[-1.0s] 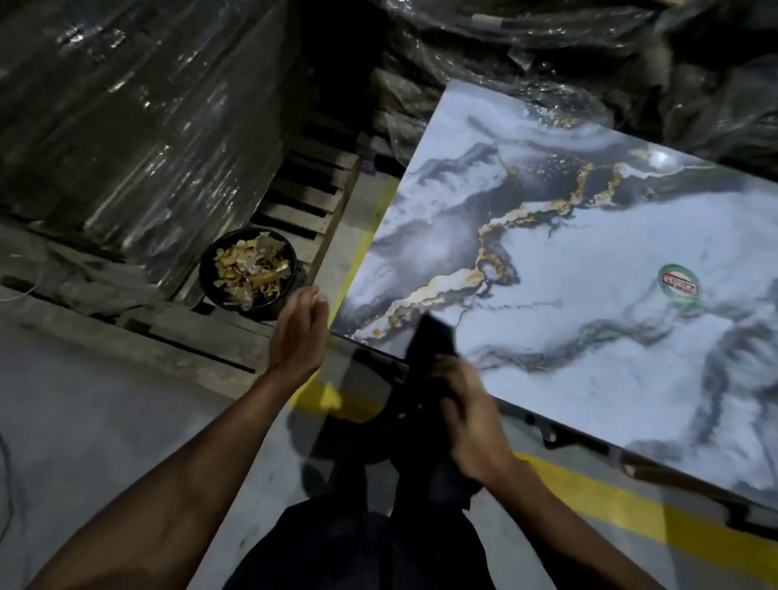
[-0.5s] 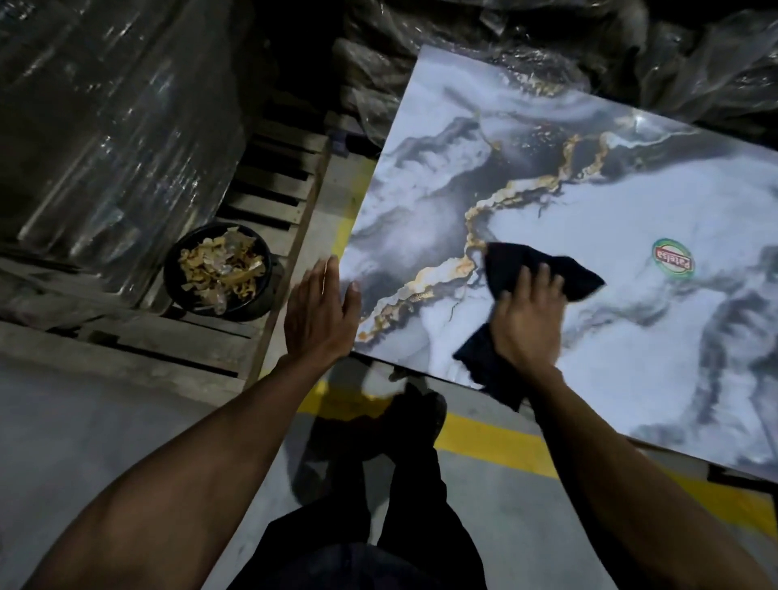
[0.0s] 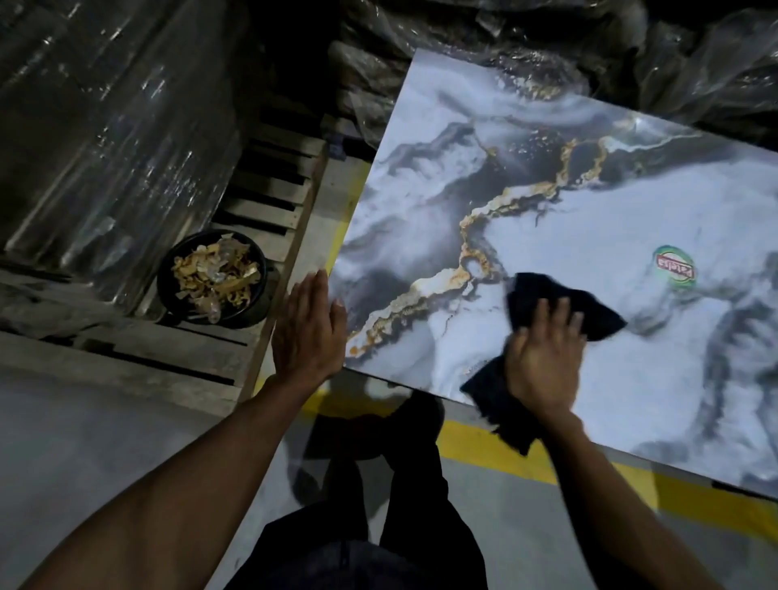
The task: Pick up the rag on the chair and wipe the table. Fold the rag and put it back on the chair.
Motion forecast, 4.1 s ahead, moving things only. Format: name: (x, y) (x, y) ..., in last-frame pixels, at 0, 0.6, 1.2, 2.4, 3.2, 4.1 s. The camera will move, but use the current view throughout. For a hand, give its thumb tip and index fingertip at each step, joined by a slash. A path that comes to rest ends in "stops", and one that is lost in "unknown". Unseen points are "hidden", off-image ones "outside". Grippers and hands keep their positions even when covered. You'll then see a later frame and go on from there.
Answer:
dark cloth rag: (535, 350) (444, 302) (493, 204) (445, 374) outside outside
left hand: (339, 301)/(320, 271) (338, 299)/(320, 270) (339, 295)/(324, 275) (333, 391)/(321, 370) (750, 395)/(698, 348) outside
right hand: (519, 335)/(537, 317) (428, 289)/(436, 261) (471, 189)/(475, 162) (461, 423)/(451, 405) outside/(770, 418) outside

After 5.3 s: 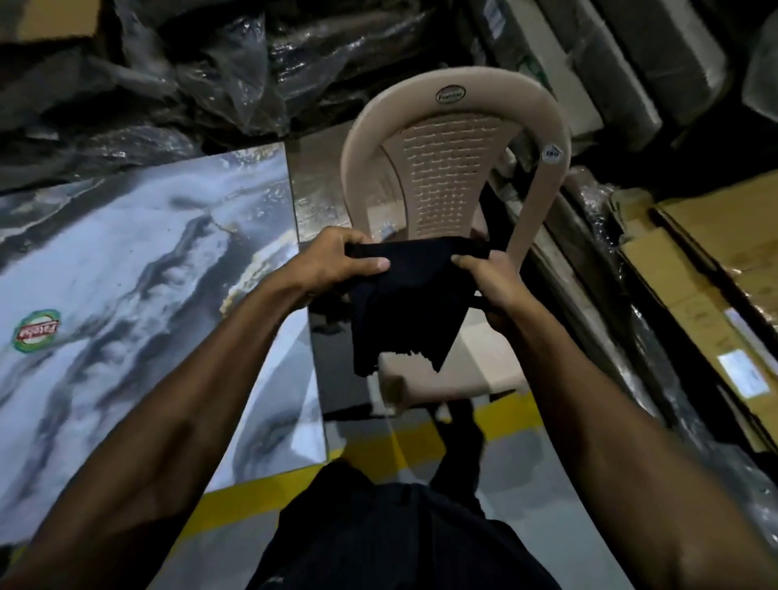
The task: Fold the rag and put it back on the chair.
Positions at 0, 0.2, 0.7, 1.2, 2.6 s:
dark cloth rag: (411, 298) (446, 291) (463, 268) (428, 309) (446, 307)
left hand: (388, 263)/(373, 264) (395, 249)/(384, 257) (434, 241)/(432, 242) (399, 244)/(412, 249) (434, 299)/(426, 301)
right hand: (453, 260)/(448, 255) (483, 239)/(483, 241) (469, 241)/(440, 220) (431, 278)/(404, 247) (460, 292)/(454, 293)

